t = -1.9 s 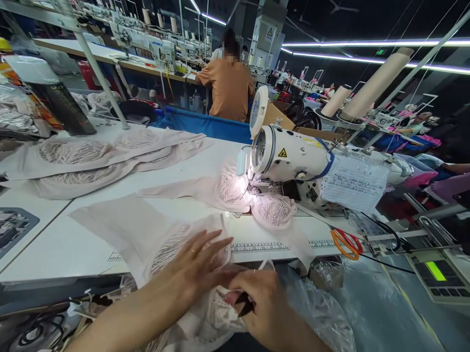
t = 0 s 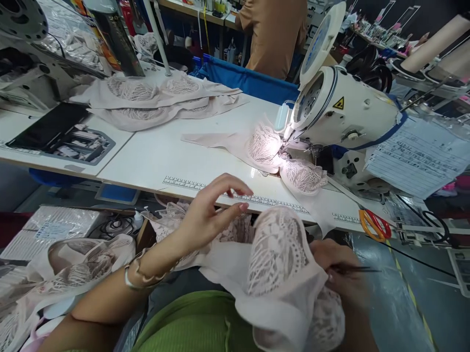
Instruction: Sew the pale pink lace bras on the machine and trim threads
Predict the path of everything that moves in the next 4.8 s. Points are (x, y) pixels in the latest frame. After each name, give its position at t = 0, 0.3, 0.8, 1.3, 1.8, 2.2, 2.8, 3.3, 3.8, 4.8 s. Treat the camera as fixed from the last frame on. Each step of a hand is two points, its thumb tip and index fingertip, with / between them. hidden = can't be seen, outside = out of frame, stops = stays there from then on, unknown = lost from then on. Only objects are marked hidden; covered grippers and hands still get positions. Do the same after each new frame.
pale pink lace bra: (283, 279) (260, 256) (252, 255) (237, 245) (243, 241) (248, 256) (252, 259) (256, 255) (260, 260) (253, 257)
black thread snips: (351, 269) (284, 256) (278, 260) (303, 250) (297, 238) (311, 244) (288, 249) (293, 245) (287, 242) (270, 232)
left hand: (252, 208)/(253, 207) (263, 257)/(267, 245) (248, 238)/(247, 241) (225, 217)/(226, 219) (223, 216)/(224, 216) (226, 242)/(224, 234) (255, 239)/(249, 250) (258, 242)/(252, 252) (265, 246)/(263, 242) (268, 238)/(262, 248)
right hand: (311, 270)/(299, 284) (265, 247)/(263, 256) (267, 249)/(267, 259) (285, 241)/(290, 251) (283, 229)/(281, 231) (285, 243)/(290, 251) (266, 248)/(275, 242) (276, 238)/(282, 246) (271, 241)/(280, 241) (266, 232)/(267, 231)

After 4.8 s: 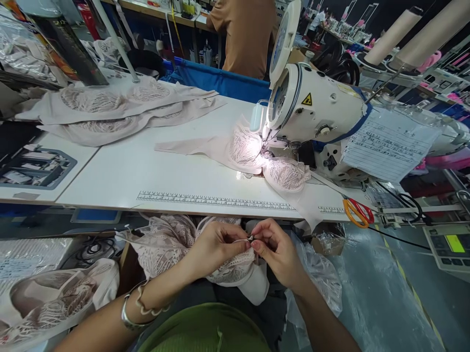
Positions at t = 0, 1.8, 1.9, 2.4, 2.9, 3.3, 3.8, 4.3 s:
pale pink lace bra: (239, 267) (227, 215) stops
black thread snips: (255, 238) hidden (277, 208) (287, 165) (275, 172) (273, 171) (274, 171) (271, 173)
left hand: (253, 243)/(249, 255) (234, 218)/(234, 220) (246, 188)/(251, 188) (251, 170)/(252, 173) (247, 162)/(256, 164) (250, 155)/(255, 160) (258, 176)/(260, 164) (249, 165)/(260, 159)

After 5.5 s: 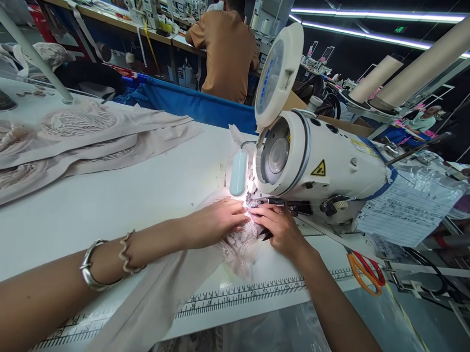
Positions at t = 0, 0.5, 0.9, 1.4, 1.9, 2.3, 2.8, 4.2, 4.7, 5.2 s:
pale pink lace bra: (239, 225) (235, 215) (235, 213) (232, 205) (228, 201) (223, 197) (220, 195) (213, 174) stops
pale pink lace bra: (40, 135) (40, 135) (40, 135) (40, 135) (40, 135) (40, 135) (40, 135) hidden hidden (190, 266)
black thread snips: (265, 234) (264, 234) (267, 236) (268, 238) (268, 236) (267, 235) (270, 237) (267, 268) (268, 264) hidden
right hand: (271, 221)/(251, 223) (264, 219)/(247, 218) (264, 220)/(246, 217) (263, 223)/(254, 234) (264, 221)/(250, 223) (268, 221)/(249, 220) (266, 222)/(255, 230) (271, 257)/(252, 259) (271, 256)/(252, 259) outside

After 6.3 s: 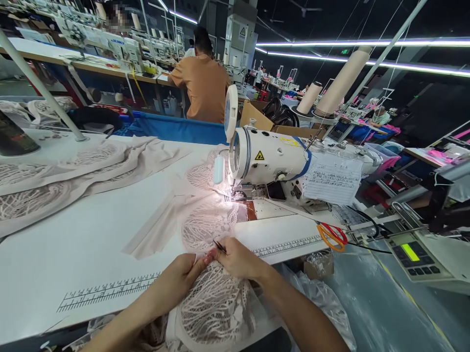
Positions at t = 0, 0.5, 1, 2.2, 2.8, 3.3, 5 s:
pale pink lace bra: (208, 262) (209, 256) (197, 251) (245, 237) (242, 243) (244, 241) (243, 236)
black thread snips: (219, 245) (224, 231) (197, 251) hidden (242, 214) (238, 218) (239, 210)
left hand: (221, 257)/(190, 272) (200, 242)/(209, 250) unknown
right hand: (201, 253)/(220, 261) (206, 236)/(219, 246) (185, 258)/(203, 265) (245, 204)/(244, 208) (243, 210)/(239, 211) (242, 212)/(233, 202) (243, 209)/(234, 206)

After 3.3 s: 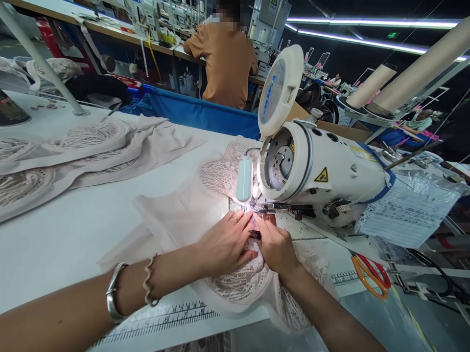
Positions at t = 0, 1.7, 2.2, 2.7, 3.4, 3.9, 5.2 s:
pale pink lace bra: (264, 272) (262, 261) (258, 264) (258, 254) (255, 246) (256, 241) (259, 238)
black thread snips: (256, 235) (257, 224) (274, 255) (268, 238) (264, 232) (267, 232) (274, 239)
right hand: (262, 228)/(251, 213) (262, 223)/(251, 218) (271, 248)/(272, 255) (277, 241)/(256, 217) (272, 231)/(253, 215) (269, 226)/(251, 219) (281, 227)/(259, 226)

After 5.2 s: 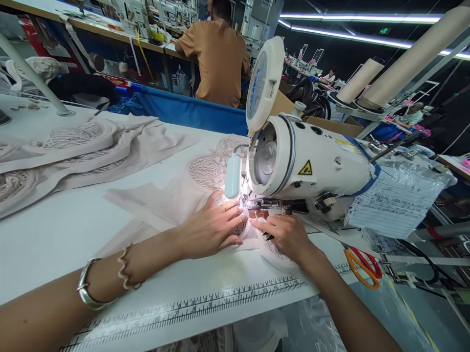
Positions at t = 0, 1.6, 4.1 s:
pale pink lace bra: (209, 170) (173, 143) hidden
pale pink lace bra: (250, 235) (250, 222) (250, 222)
black thread snips: (267, 236) (206, 300) outside
left hand: (245, 237)/(243, 222) (131, 96)/(153, 102) unknown
right hand: (273, 223)/(252, 223) (197, 298)/(189, 306) outside

